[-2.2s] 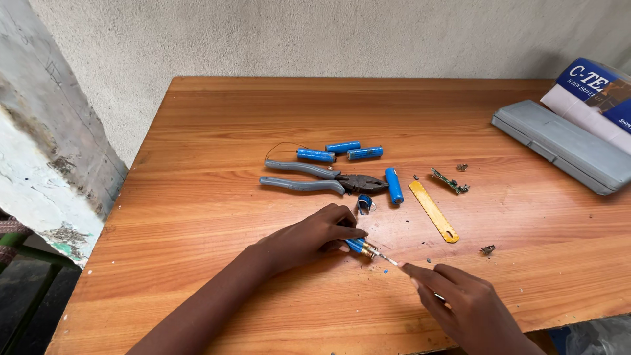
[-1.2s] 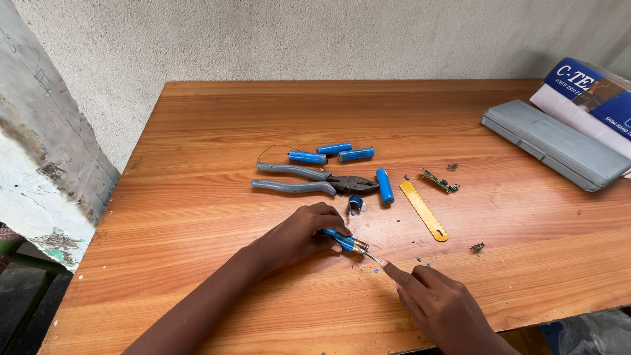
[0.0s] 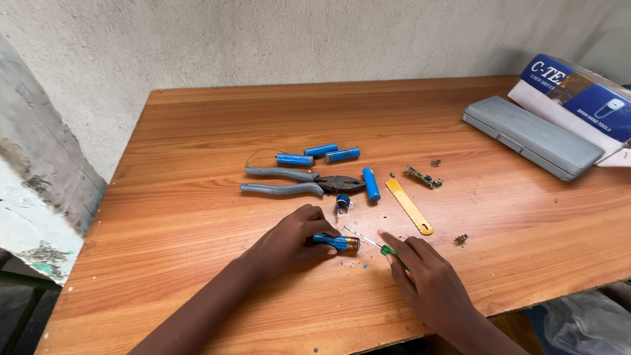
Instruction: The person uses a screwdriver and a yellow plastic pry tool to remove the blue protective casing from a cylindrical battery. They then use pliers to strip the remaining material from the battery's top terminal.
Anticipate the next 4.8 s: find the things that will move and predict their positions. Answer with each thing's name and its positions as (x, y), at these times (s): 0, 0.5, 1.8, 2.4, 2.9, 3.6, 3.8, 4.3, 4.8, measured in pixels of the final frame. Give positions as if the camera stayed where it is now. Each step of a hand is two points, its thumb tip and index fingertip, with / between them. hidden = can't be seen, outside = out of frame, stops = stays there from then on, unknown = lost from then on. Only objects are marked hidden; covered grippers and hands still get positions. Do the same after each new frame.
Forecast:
blue-wrapped cylindrical battery: (335, 242) (337, 238) (339, 235) (333, 231) (331, 231) (333, 227) (341, 237) (336, 240) (336, 241)
green-handled screwdriver: (385, 249) (367, 258) (384, 247) stops
flat yellow pry blade: (409, 206) (409, 206) (420, 203) (360, 234) (347, 229) (373, 252) (378, 235) (365, 249) (361, 242)
left hand: (331, 255)/(334, 236) (338, 251)/(330, 235) (321, 247)/(330, 227) (326, 247)/(318, 240) (322, 245)/(322, 241) (323, 242)/(322, 234) (323, 245)/(327, 235) (323, 245)/(329, 226) (323, 244)/(326, 227)
right hand: (392, 262)/(385, 234) (372, 274)/(363, 244) (420, 192)/(428, 192) (359, 239)/(367, 235) (359, 250)/(357, 233) (375, 261)/(375, 252) (377, 243)/(382, 240) (365, 254)/(375, 250) (365, 252)/(370, 240)

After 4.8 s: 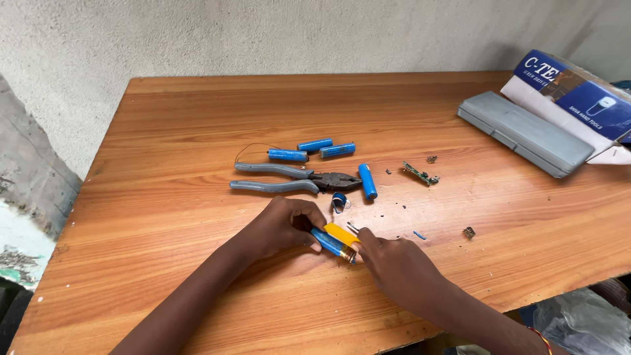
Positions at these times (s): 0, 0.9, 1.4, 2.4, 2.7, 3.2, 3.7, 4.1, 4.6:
flat yellow pry blade: (358, 245) (351, 247) (351, 248) (342, 242) (342, 244) (350, 244) (377, 255) stops
left hand: (319, 248)/(322, 230) (319, 242)/(317, 207) (319, 242)/(314, 209) (316, 240)/(313, 208) (315, 242)/(314, 209) (318, 240)/(314, 208) (318, 242)/(332, 227) stops
right hand: (362, 256)/(368, 243) (356, 257)/(360, 241) (355, 255)/(361, 248) (344, 248)/(352, 243) (346, 251)/(353, 244) (352, 248)/(357, 242) (377, 254)/(387, 266) (376, 254)/(386, 273) (372, 250)/(396, 271)

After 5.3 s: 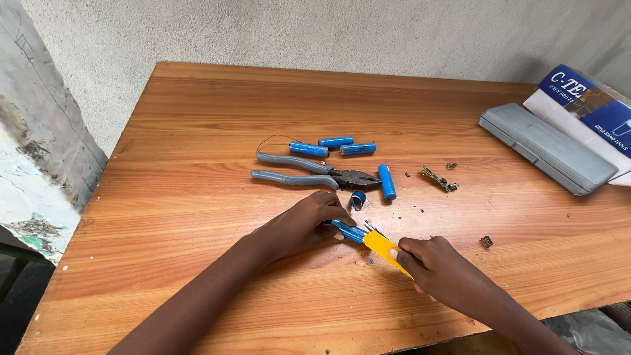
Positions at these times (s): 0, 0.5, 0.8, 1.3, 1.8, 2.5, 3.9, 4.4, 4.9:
blue-wrapped cylindrical battery: (350, 233) (351, 231) (352, 231) (355, 233) (357, 234) (364, 233) (366, 231) (366, 233) (370, 245)
flat yellow pry blade: (392, 256) (390, 256) (389, 256) (396, 250) (388, 250) (386, 242) (390, 233) (392, 239) (392, 238)
left hand: (339, 240)/(353, 224) (339, 239)/(350, 222) (340, 239)/(351, 222) (340, 236)/(352, 222) (346, 239)/(354, 224) (356, 250)/(356, 229) (358, 247)/(356, 230) (366, 246)/(363, 224) (367, 261)/(379, 236)
right hand: (393, 252)/(406, 275) (393, 255)/(400, 264) (391, 254)/(399, 262) (398, 247)/(404, 265) (389, 252)/(396, 259) (384, 243)/(394, 255) (390, 232)/(395, 251) (392, 236)/(400, 253) (394, 237)/(398, 254)

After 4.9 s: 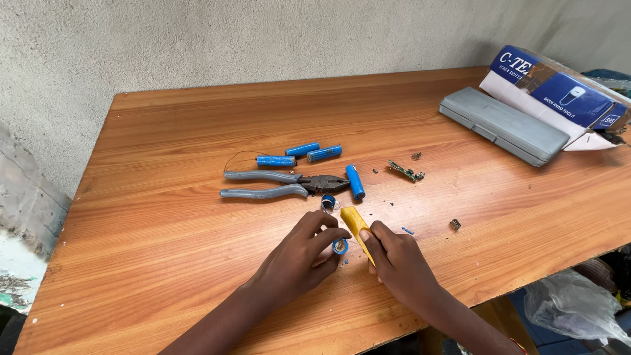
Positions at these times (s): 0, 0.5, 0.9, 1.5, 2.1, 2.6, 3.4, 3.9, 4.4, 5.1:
blue-wrapped cylindrical battery: (338, 246) (328, 241) (331, 241) (335, 246) (337, 255) (334, 257) (330, 254) (327, 246) stops
green-handled screwdriver: hidden (383, 217) (400, 213) (385, 271) (392, 272) (389, 276) (383, 278) (373, 273) (363, 268) (365, 268)
left hand: (337, 261)/(345, 236) (323, 253)/(339, 230) (325, 253)/(343, 233) (329, 255)/(350, 232) (322, 261)/(353, 242) (329, 265)/(349, 254) (320, 266)/(340, 256) (326, 259)/(339, 240) (330, 257)/(340, 238) (334, 258)/(340, 241)
right hand: (362, 234)/(369, 249) (356, 227)/(363, 212) (404, 230)/(399, 215) (397, 284)/(386, 264) (417, 294)/(395, 269) (413, 296)/(389, 272) (389, 288)/(381, 278) (381, 289)/(373, 265) (372, 293)/(357, 251) (371, 289)/(357, 251)

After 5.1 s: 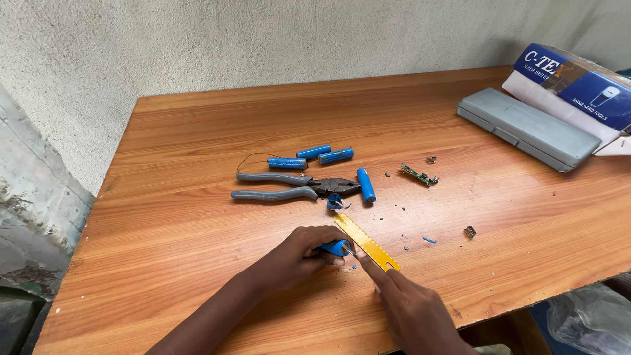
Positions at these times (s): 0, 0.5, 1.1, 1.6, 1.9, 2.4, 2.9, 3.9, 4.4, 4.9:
blue-wrapped cylindrical battery: (333, 247) (333, 244) (330, 241) (335, 257) stops
green-handled screwdriver: (374, 273) (380, 269) (374, 276) (392, 264) (378, 274) (360, 283) (366, 266) (371, 251) (366, 255) (365, 245)
left hand: (342, 261)/(349, 244) (337, 257)/(348, 239) (332, 254)/(344, 238) (335, 269)/(349, 254) (338, 273)/(347, 258) (344, 274)/(347, 252) (342, 272)/(344, 252) (347, 283)/(342, 258) (345, 268)/(349, 254) (348, 278)/(344, 256)
right hand: (380, 295)/(366, 255) (377, 282)/(369, 252) (370, 282)/(358, 282) (382, 274)/(379, 268) (358, 272)/(370, 263) (356, 269)/(370, 262) (355, 262)/(370, 253) (355, 263)/(360, 256) (361, 258)/(361, 248) (354, 250)/(359, 248)

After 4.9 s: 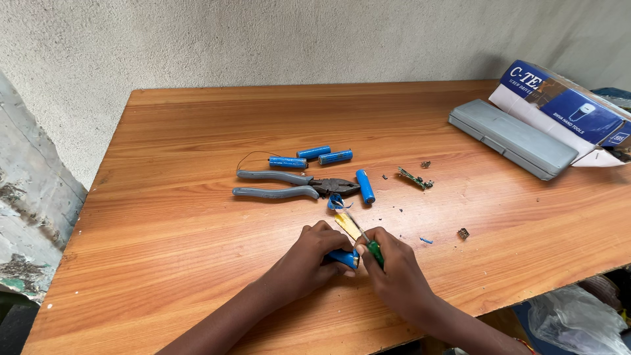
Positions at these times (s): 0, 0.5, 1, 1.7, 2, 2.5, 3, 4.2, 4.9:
blue-wrapped cylindrical battery: (342, 257) (340, 257) (338, 259) (344, 262) (345, 263) (341, 257) (338, 247) (349, 268) (333, 240)
green-handled screwdriver: (370, 244) (376, 238) (369, 243) (366, 239) (367, 233) (370, 232) (363, 238) (364, 236) (370, 224)
left hand: (353, 275)/(349, 254) (353, 276)/(347, 254) (352, 280)/(340, 255) (345, 276)/(347, 258) (340, 273)/(346, 259) (338, 268)/(346, 249) (347, 261)/(340, 244) (350, 283)/(342, 262) (341, 251)/(333, 238)
right hand: (359, 248)/(363, 247) (360, 245)/(359, 247) (352, 262)/(357, 253) (351, 251)/(364, 247) (352, 245)/(366, 248) (359, 237)/(360, 251) (349, 252)/(353, 241) (352, 252)/(365, 260) (352, 234)/(363, 236)

